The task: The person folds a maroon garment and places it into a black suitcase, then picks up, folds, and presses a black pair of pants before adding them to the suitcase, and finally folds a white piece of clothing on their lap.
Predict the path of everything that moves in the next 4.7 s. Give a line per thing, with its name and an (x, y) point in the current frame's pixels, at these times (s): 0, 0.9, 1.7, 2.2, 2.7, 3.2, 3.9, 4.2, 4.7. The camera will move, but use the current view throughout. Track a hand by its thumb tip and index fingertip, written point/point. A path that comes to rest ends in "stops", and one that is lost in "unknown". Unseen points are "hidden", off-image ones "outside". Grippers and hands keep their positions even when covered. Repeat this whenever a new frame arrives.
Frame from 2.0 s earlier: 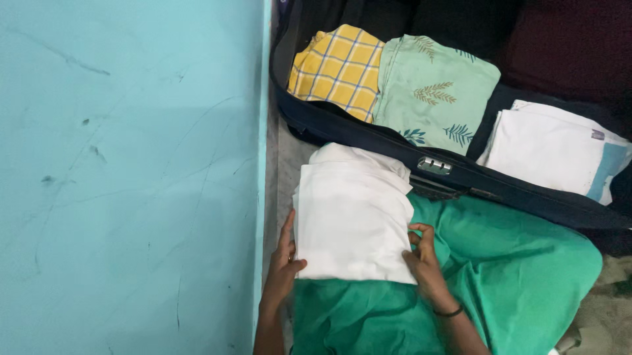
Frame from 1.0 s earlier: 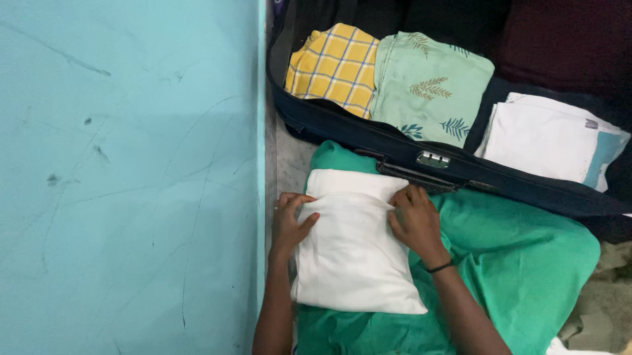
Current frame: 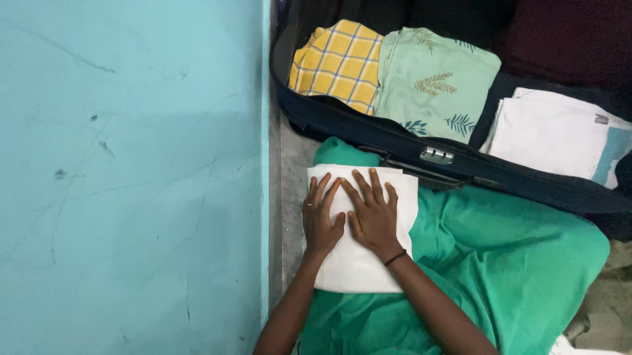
white folded garment: (360, 229) (356, 242) (351, 246) (358, 239) (354, 246) (351, 259) (347, 235) (350, 226) (348, 234)
left hand: (342, 214)/(336, 182) (330, 266)/(318, 234) (316, 243)/(312, 206) (330, 204)/(332, 171) (328, 210)/(328, 181) (308, 216)/(322, 193) (285, 287)/(317, 270) (341, 200)/(338, 171) (332, 209)/(334, 183)
right hand: (348, 214)/(343, 181) (348, 264)/(341, 231) (383, 247)/(381, 214) (386, 246)/(385, 214) (385, 221)/(380, 187) (394, 217)/(398, 198) (414, 287)/(405, 258) (341, 203)/(344, 166) (344, 205)/(346, 173)

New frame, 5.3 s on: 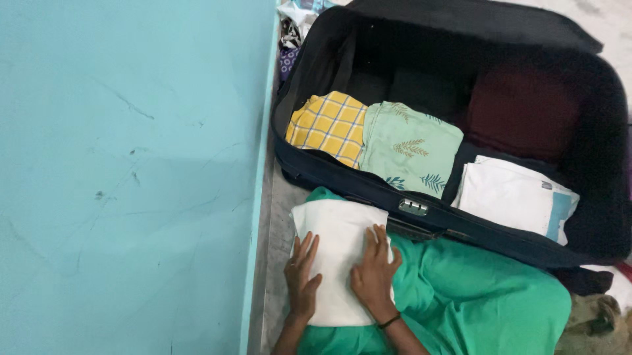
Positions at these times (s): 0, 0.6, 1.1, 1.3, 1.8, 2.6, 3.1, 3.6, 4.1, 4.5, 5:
white folded garment: (342, 262) (341, 256) (342, 261) (345, 262) (341, 264) (339, 266) (343, 267) (343, 267) (342, 268) (343, 268) (336, 274)
left hand: (324, 272)/(313, 238) (325, 282)/(316, 253) (321, 284)/(320, 240) (328, 243)/(322, 209) (330, 237)/(325, 206) (326, 241)/(325, 209) (325, 244)/(325, 211) (325, 244)/(325, 211) (323, 243)/(324, 211) (316, 229)/(320, 198) (300, 223)/(310, 208)
right hand: (352, 270)/(365, 233) (344, 286)/(339, 256) (337, 265)/(343, 232) (329, 244)/(333, 209) (340, 236)/(348, 205) (353, 241)/(356, 213) (361, 242)/(363, 221) (361, 244)/(364, 222) (362, 244)/(364, 223) (369, 226)/(359, 207) (365, 227)/(362, 218)

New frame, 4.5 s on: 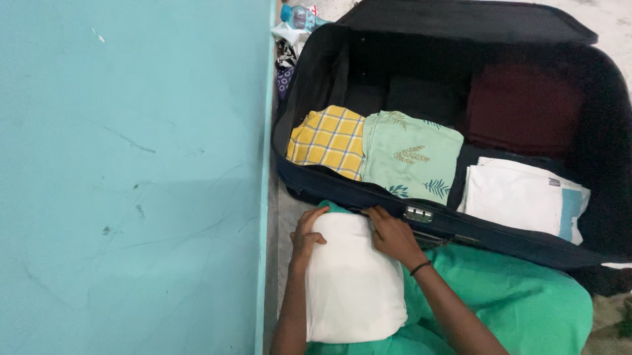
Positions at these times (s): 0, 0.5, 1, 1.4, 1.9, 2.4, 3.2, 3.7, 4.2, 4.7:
white folded garment: (354, 278) (348, 285) (339, 250) (346, 264) (352, 271) (349, 280) (340, 254) (342, 278) (352, 273) (348, 270)
left hand: (325, 241)/(326, 210) (308, 236)/(318, 220) (284, 219)/(286, 204) (281, 324)/(301, 297) (337, 251)/(331, 222) (327, 261)/(322, 229) (305, 232)/(308, 218) (298, 310)/(320, 282) (330, 252)/(332, 224) (329, 249)/(330, 224)
right hand: (377, 234)/(366, 216) (373, 236)/(369, 226) (372, 214)/(372, 204) (408, 321)/(398, 298) (342, 251)/(341, 218) (353, 247)/(346, 221) (362, 233)/(344, 212) (384, 290)/(367, 265) (339, 248)/(341, 216) (343, 249)/(344, 218)

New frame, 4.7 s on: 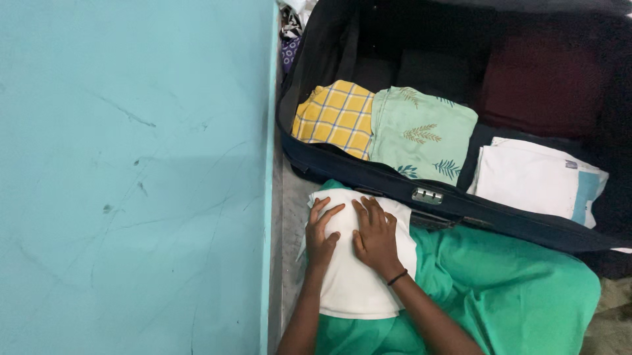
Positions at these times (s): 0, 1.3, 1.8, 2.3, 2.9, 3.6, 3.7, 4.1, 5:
white folded garment: (359, 254) (359, 255) (359, 266) (361, 263) (338, 212) (360, 247) (359, 243) (360, 243) (360, 248)
left hand: (340, 233)/(342, 207) (337, 275)/(315, 242) (316, 219)/(321, 194) (330, 214)/(329, 200) (290, 249)/(300, 235) (340, 230)/(342, 204) (340, 231)/(340, 206) (336, 229)/(335, 205) (340, 221)/(342, 193)
right hand: (354, 233)/(357, 201) (364, 309)/(344, 282) (388, 230)/(377, 210) (382, 219)/(377, 205) (406, 244)/(397, 228) (349, 240)/(344, 208) (352, 239)/(347, 209) (434, 228)/(435, 213) (350, 224)/(349, 193)

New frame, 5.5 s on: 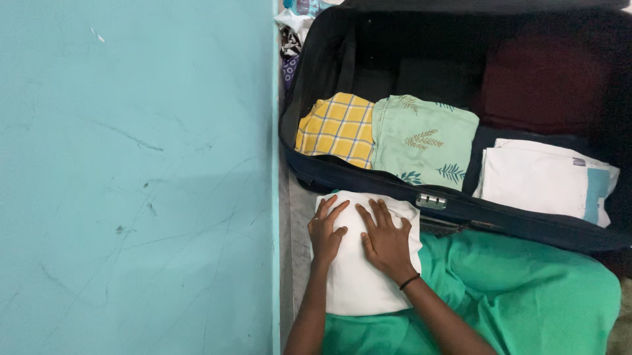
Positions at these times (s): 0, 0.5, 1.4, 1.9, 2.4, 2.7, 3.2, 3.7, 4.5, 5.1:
white folded garment: (367, 254) (366, 252) (362, 254) (360, 254) (343, 287) (366, 317) (358, 265) (363, 264) stops
left hand: (347, 229)/(347, 204) (347, 273)/(342, 250) (326, 323)/(330, 286) (331, 312)/(326, 284) (285, 303)/(281, 290) (285, 260)/(281, 248) (346, 242)/(345, 212) (348, 257)/(340, 230) (336, 286)/(320, 253) (334, 287)/(322, 253)
right hand: (363, 236)/(360, 205) (349, 274)/(348, 238) (396, 310)/(386, 291) (388, 301)/(384, 289) (406, 320)/(399, 305) (411, 253)/(411, 244) (360, 245)/(359, 216) (381, 254)/(386, 223) (346, 258)/(326, 234) (363, 285)/(368, 249)

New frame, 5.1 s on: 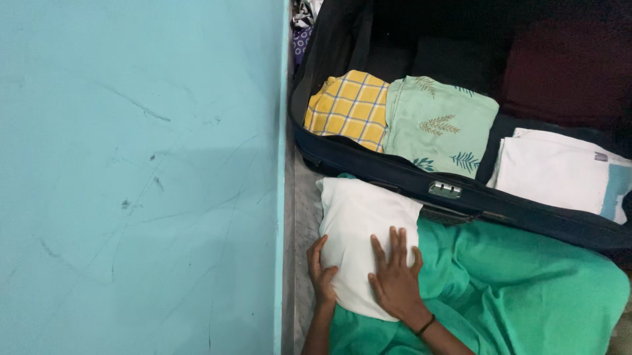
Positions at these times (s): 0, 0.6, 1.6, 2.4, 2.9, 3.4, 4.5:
white folded garment: (369, 248) (370, 251) (366, 254) (363, 223) (372, 242) (376, 237) (377, 233)
left hand: (336, 272)/(325, 237) (334, 273)/(324, 238) (326, 262)/(323, 227) (323, 187)/(320, 174) (319, 279)/(332, 259) (352, 225)/(348, 197) (350, 258)/(337, 230)
right hand: (367, 273)/(374, 236) (356, 233)/(346, 201) (385, 208)/(390, 197) (393, 204)/(385, 189) (420, 294)/(409, 261) (358, 231)/(363, 198) (379, 264)/(377, 232)

